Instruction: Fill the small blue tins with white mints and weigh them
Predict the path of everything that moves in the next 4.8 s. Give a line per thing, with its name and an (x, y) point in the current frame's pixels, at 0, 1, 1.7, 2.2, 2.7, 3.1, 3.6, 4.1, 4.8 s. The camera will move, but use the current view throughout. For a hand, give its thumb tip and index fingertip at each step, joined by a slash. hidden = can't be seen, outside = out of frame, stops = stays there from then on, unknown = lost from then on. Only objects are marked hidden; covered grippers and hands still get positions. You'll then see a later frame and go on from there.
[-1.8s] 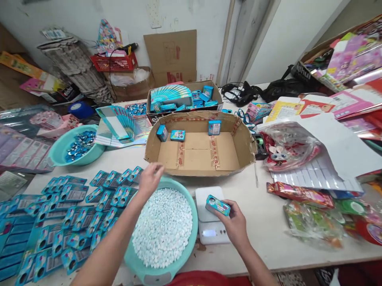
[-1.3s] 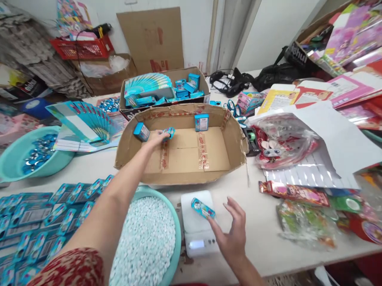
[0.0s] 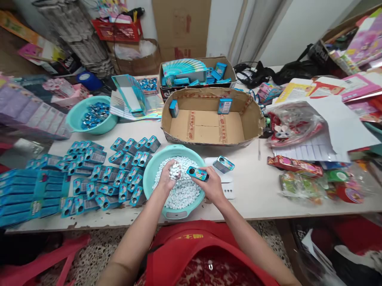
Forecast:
small blue tin: (198, 174) (186, 176) (190, 174) (196, 173) (196, 172) (184, 180) (181, 176) (183, 175) (186, 176)
left hand: (176, 160)/(176, 163) (176, 153)/(176, 162) (184, 154)/(186, 158) (177, 152)/(180, 155) (182, 174)/(180, 176) (172, 162)/(170, 163) (170, 156)/(168, 158) (172, 153)/(169, 157) (182, 155)/(179, 164)
right hand: (193, 177)/(197, 171) (182, 179)/(184, 170) (187, 178)/(189, 169) (192, 176)/(196, 167) (193, 176)/(198, 168) (182, 183)/(182, 175) (178, 181)/(180, 172) (180, 178)/(181, 170) (183, 181)/(183, 172)

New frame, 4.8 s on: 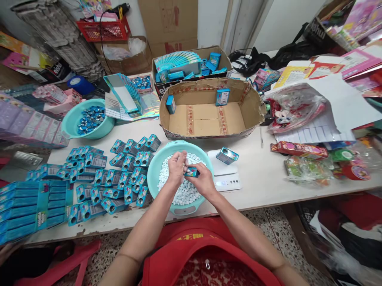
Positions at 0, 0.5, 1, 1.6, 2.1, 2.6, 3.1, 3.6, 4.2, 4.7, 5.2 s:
small blue tin: (227, 156) (227, 156) (227, 156) (224, 155) (205, 165) (223, 159) (227, 159) stops
small blue tin: (190, 171) (211, 173) (264, 171) stops
left hand: (184, 149)/(181, 159) (169, 150)/(171, 157) (181, 160)/(180, 166) (186, 153)/(190, 156) (185, 155)/(191, 156) (184, 156)/(186, 158) (178, 164)/(179, 165) (184, 165)/(184, 164) (193, 162)/(193, 162) (215, 151)/(212, 154) (217, 150)/(215, 153)
right hand: (187, 176)/(187, 167) (210, 177)/(214, 167) (263, 171)/(273, 170) (222, 158)/(225, 152) (205, 168)/(205, 162) (223, 164)/(227, 158) (237, 166)/(243, 159) (253, 179)/(254, 177) (256, 187)/(256, 185) (259, 188)/(259, 187) (256, 187)/(256, 186)

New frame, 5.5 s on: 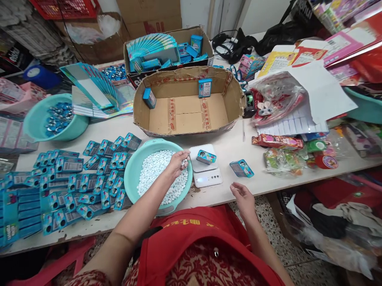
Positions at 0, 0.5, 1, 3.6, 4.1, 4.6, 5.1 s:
small blue tin: (205, 87) (205, 87) (205, 87) (199, 96) (216, 154) (184, 184) (177, 181)
left hand: (190, 153)/(190, 153) (194, 152)/(192, 154) (203, 154)/(202, 154) (168, 166)/(165, 160) (170, 177)/(171, 176) (150, 162)/(156, 166) (150, 160)/(153, 162)
right hand: (231, 186)/(233, 184) (228, 189)/(230, 187) (228, 190)/(229, 188) (196, 95)/(204, 93) (213, 161)/(214, 153) (183, 188)/(187, 177) (170, 186)/(177, 176)

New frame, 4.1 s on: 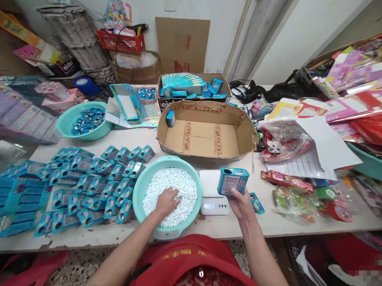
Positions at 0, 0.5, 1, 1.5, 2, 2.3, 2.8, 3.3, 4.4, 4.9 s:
small blue tin: (233, 181) (200, 205) (193, 200) (180, 195) (180, 192) (182, 191) (176, 185) (194, 188) (182, 188) (182, 186)
left hand: (179, 196)/(179, 195) (164, 176)/(169, 181) (167, 175)/(168, 177) (163, 170)/(164, 178) (168, 171)/(168, 178) (175, 176)/(176, 182) (176, 173)/(175, 176) (166, 191)/(162, 192) (166, 168)/(167, 174) (164, 165)/(169, 176)
right hand: (230, 188)/(230, 180) (199, 211)/(201, 199) (184, 206)/(191, 197) (175, 201)/(175, 193) (180, 200)/(180, 192) (185, 201)/(184, 193) (181, 194)/(179, 186) (194, 200)/(196, 188) (179, 195)/(179, 186) (178, 192)/(178, 184)

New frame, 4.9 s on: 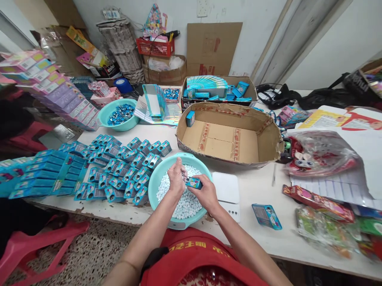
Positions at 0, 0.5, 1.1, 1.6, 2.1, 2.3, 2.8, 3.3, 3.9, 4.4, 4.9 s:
small blue tin: (193, 183) (197, 181) (229, 187) (230, 183) stops
small blue tin: (190, 118) (190, 118) (190, 115) (198, 141) (189, 204) (197, 207) (197, 188) (192, 182) (192, 182) (194, 183) (197, 183)
left hand: (181, 158)/(183, 169) (185, 165)/(182, 171) (196, 120)/(194, 116) (192, 140)/(192, 142) unknown
right hand: (190, 186)/(191, 178) (195, 186)/(199, 177) (230, 181)/(235, 180) (217, 179)/(230, 169) (189, 214)/(195, 195) (198, 210)/(204, 200) (194, 192)/(198, 185) (187, 186)/(190, 178) (190, 186)/(191, 178) (190, 187)/(192, 178) (194, 187)/(197, 179)

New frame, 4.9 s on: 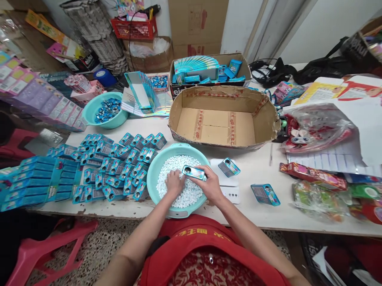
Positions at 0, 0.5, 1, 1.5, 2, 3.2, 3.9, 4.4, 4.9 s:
small blue tin: (194, 173) (191, 177) (189, 176) (190, 175) (191, 175) (268, 212) (270, 212) (263, 206) (269, 214)
left hand: (184, 175)/(182, 175) (175, 162)/(174, 165) (177, 155)/(175, 157) (180, 153)/(180, 158) (186, 154)/(183, 158) (224, 159)/(229, 162) (196, 159)/(194, 153) (201, 174)/(198, 170) (207, 164)/(207, 166)
right hand: (190, 177)/(193, 169) (189, 181)/(191, 173) (187, 179)/(187, 172) (187, 179)/(188, 170) (186, 179)/(188, 172) (266, 210)/(270, 207) (268, 210)/(273, 206) (261, 206)/(265, 202) (267, 212)/(271, 209)

